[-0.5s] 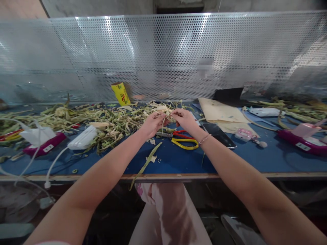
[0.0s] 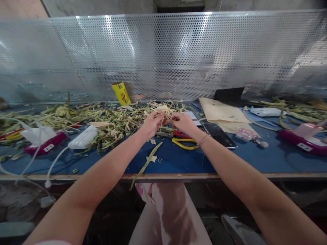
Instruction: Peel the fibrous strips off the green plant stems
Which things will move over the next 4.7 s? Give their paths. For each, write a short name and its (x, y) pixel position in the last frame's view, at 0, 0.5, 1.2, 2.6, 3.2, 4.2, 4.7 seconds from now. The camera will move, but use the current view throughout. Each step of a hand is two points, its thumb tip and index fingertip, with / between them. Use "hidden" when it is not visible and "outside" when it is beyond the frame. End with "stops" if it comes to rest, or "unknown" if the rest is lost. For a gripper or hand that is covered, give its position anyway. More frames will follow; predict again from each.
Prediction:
thin pale green plant stem: (165, 118) (165, 122) (164, 120) (166, 114) (167, 111) (165, 119) (167, 124)
left hand: (166, 113)/(162, 114) (166, 113)/(163, 117) (165, 111)/(162, 116) (168, 115)/(166, 115) (164, 112)/(165, 113) (166, 115)/(165, 117) (173, 123)/(169, 121)
right hand: (168, 121)/(170, 124) (166, 122)/(169, 127) (169, 123)/(176, 125) (167, 116)/(165, 117) (170, 111)/(169, 113) (165, 119)/(165, 117) (169, 115)/(169, 117)

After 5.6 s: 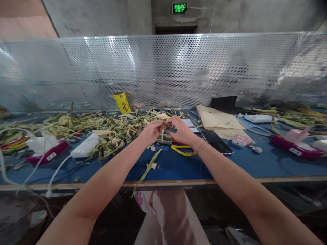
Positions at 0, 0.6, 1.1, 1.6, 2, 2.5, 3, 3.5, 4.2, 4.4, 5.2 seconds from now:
thin pale green plant stem: (163, 128) (166, 124) (166, 124) (167, 125) (169, 125) (169, 126) (166, 123) (164, 125) (164, 127) (166, 126) (166, 123)
left hand: (164, 122)/(164, 123) (167, 122)/(166, 124) (168, 121)/(164, 126) (169, 124)/(165, 126) (171, 127)/(166, 128) (171, 126)/(168, 128) (164, 121)/(161, 123) (164, 124)/(160, 125) (166, 128)/(160, 130) (165, 128)/(162, 128) (164, 122)/(162, 122)
right hand: (168, 130)/(166, 126) (165, 129)/(164, 128) (168, 123)/(165, 124) (167, 124)/(170, 128) (167, 123)/(173, 131) (166, 120)/(174, 131) (167, 125)/(167, 122) (164, 128)/(164, 123) (169, 118)/(167, 122) (171, 117)/(168, 120) (171, 118)/(170, 116)

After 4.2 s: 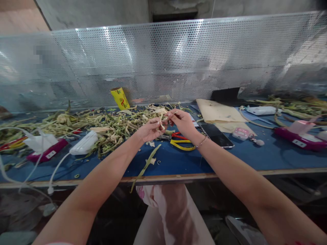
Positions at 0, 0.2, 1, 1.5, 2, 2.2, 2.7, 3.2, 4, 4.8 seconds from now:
thin pale green plant stem: (162, 122) (164, 121) (164, 118) (162, 118) (166, 118) (167, 118) (168, 119) (168, 118) stops
left hand: (164, 123)/(159, 125) (163, 123)/(160, 123) (162, 117)/(160, 117) (162, 118)/(160, 120) (167, 120)/(167, 122) (168, 120)/(168, 122) (169, 122)/(170, 122) (169, 121)/(163, 116) (167, 120)/(164, 119) (165, 118)/(167, 120)
right hand: (167, 113)/(165, 117) (169, 111)/(166, 115) (169, 113)/(168, 110) (163, 123)/(165, 112) (165, 125)/(164, 114) (165, 124)/(165, 114) (168, 115)/(170, 114) (168, 115)/(174, 114) (172, 111)/(173, 111) (170, 118)/(168, 116)

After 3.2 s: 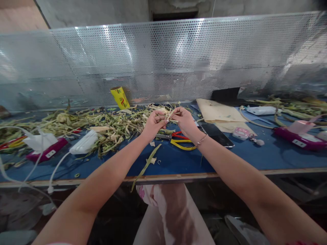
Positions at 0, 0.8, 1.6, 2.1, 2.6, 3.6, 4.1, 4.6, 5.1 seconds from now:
left hand: (169, 120)/(163, 116) (168, 119)/(165, 119) (165, 118)/(167, 119) (166, 118)/(165, 116) (165, 118)/(163, 116) (164, 115)/(164, 117) stops
right hand: (169, 114)/(174, 113) (173, 110)/(174, 110) (170, 117)/(168, 116) (173, 114)/(172, 113) (168, 117)/(167, 115) (167, 116)/(167, 117) (167, 118)/(166, 119) (168, 118)/(167, 119) (164, 121)/(163, 122)

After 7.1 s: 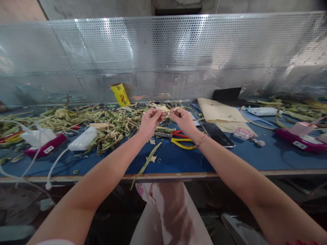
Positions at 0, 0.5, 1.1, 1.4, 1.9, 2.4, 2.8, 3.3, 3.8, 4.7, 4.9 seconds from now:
left hand: (163, 111)/(161, 112) (166, 113)/(164, 114) (166, 116)/(163, 117) (165, 116)/(163, 117) (166, 117)/(164, 118) (168, 119)/(167, 120) (169, 119)/(167, 119) (169, 123)/(167, 122) (166, 117)/(162, 118) (169, 119)/(166, 121) (170, 120)/(166, 122)
right hand: (169, 113)/(169, 115) (169, 113)/(169, 116) (167, 118)/(163, 121) (165, 121)/(163, 122) (166, 120)/(165, 123) (167, 117)/(168, 120) (169, 117)/(168, 117) (168, 116)/(169, 117) (170, 114)/(172, 111) (171, 114)/(174, 108) (170, 114)/(170, 108)

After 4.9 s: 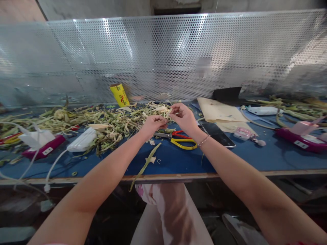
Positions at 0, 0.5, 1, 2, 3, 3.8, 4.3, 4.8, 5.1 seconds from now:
left hand: (170, 120)/(166, 123) (171, 123)/(168, 123) (167, 124)/(168, 126) (170, 117)/(171, 119) (166, 114)/(166, 116) (163, 114)/(165, 116) stops
right hand: (170, 114)/(170, 109) (169, 113)/(160, 114) (164, 118)/(157, 112) (176, 109)/(159, 107) (169, 115)/(169, 116) (166, 115)/(167, 115) (169, 110)/(172, 113) (166, 113)/(169, 113) (166, 114)/(167, 114)

